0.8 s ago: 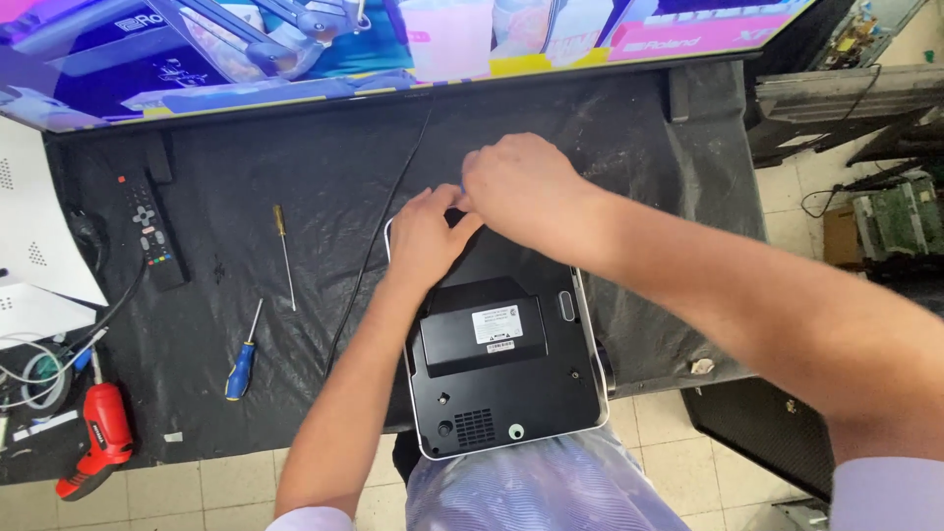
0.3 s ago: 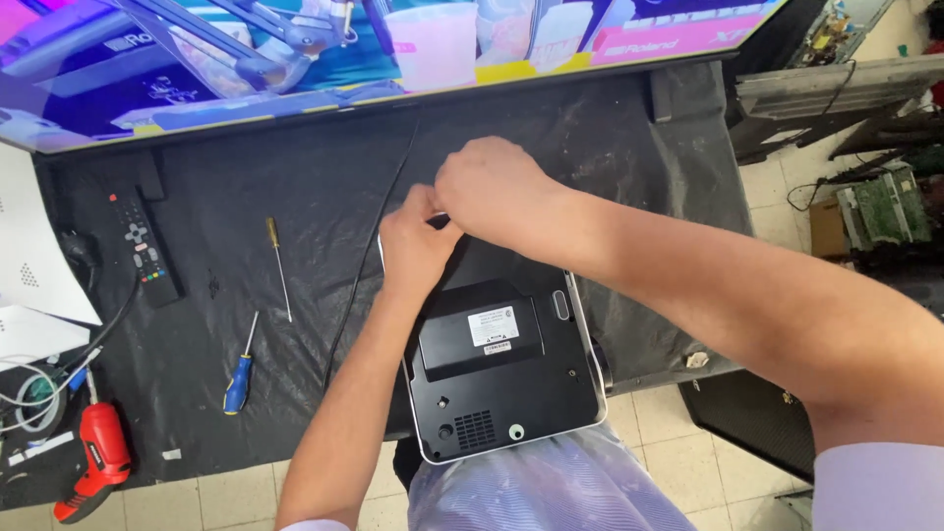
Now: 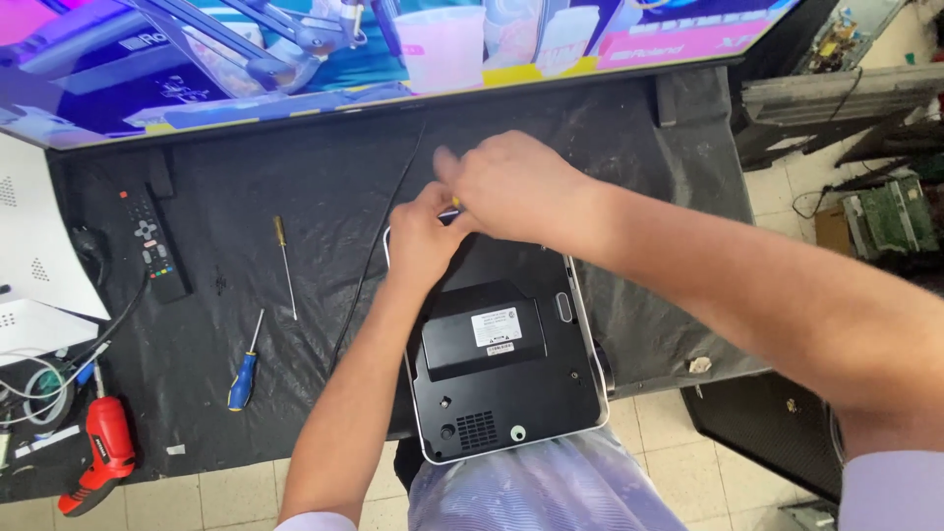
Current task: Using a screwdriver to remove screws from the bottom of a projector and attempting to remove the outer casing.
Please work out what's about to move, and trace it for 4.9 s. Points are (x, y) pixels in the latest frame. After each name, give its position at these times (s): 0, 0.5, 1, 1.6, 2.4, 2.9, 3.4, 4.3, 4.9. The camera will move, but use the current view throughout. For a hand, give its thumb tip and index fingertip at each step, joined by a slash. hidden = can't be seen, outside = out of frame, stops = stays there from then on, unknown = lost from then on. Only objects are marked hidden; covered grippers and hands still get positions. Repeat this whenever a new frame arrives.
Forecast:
large blue and yellow screwdriver: (454, 207) hidden hidden (460, 210) (468, 200) (474, 194) (467, 194) (458, 192) (217, 264)
left hand: (485, 211)/(460, 198) (482, 206)/(460, 207) (469, 206)/(447, 211) (472, 216)/(462, 216) (466, 216)/(464, 206) (468, 213)/(465, 206) (467, 211)/(460, 214) (471, 205)/(451, 220) (278, 260)/(239, 247)
right hand: (474, 195)/(479, 199) (472, 219)/(480, 199) (469, 190)/(478, 196) (466, 210)/(467, 199) (473, 201)/(434, 181) (475, 204)/(442, 146) (456, 209)/(449, 135) (516, 163)/(487, 110) (370, 216)/(372, 215)

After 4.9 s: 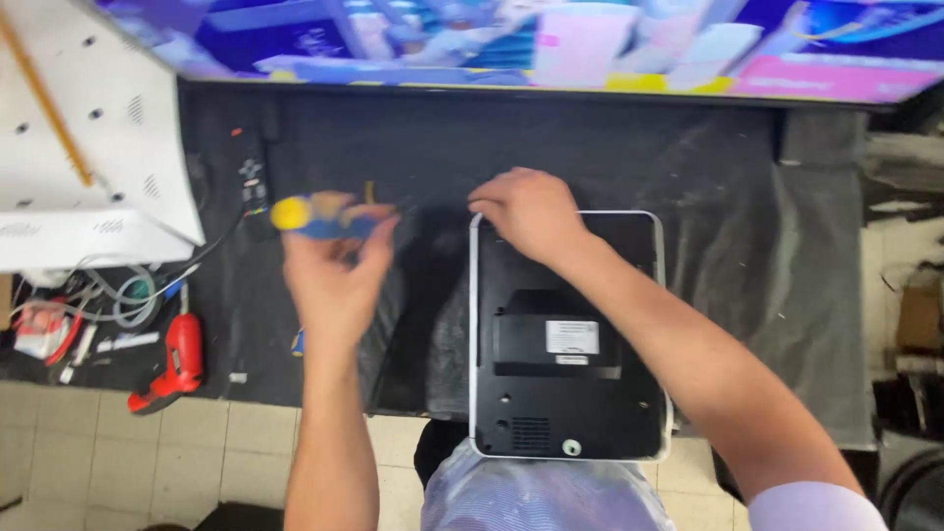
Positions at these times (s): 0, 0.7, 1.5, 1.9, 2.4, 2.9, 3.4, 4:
black and silver projector: (568, 333) (538, 331) (593, 340) (636, 251) (621, 337) (624, 368) (592, 344) (586, 339)
large blue and yellow screwdriver: (342, 224) (235, 312) (250, 333) stops
black projector top cover with buttons: hidden hidden hidden hidden (614, 305) (613, 362) (588, 344) (583, 335)
left hand: (386, 229)/(356, 210) (273, 316)/(245, 312) (497, 278)/(505, 290) (439, 234)/(464, 199) (464, 269)/(488, 274) (514, 319)/(509, 280) (498, 311)/(485, 280) (560, 193)/(521, 210)
right hand: (471, 203)/(471, 202) (503, 222)/(512, 190) (684, 280)/(645, 298) (829, 283)/(742, 249) (781, 307)/(736, 319) (719, 330)/(694, 292) (717, 307)/(714, 282) (572, 200)/(593, 213)

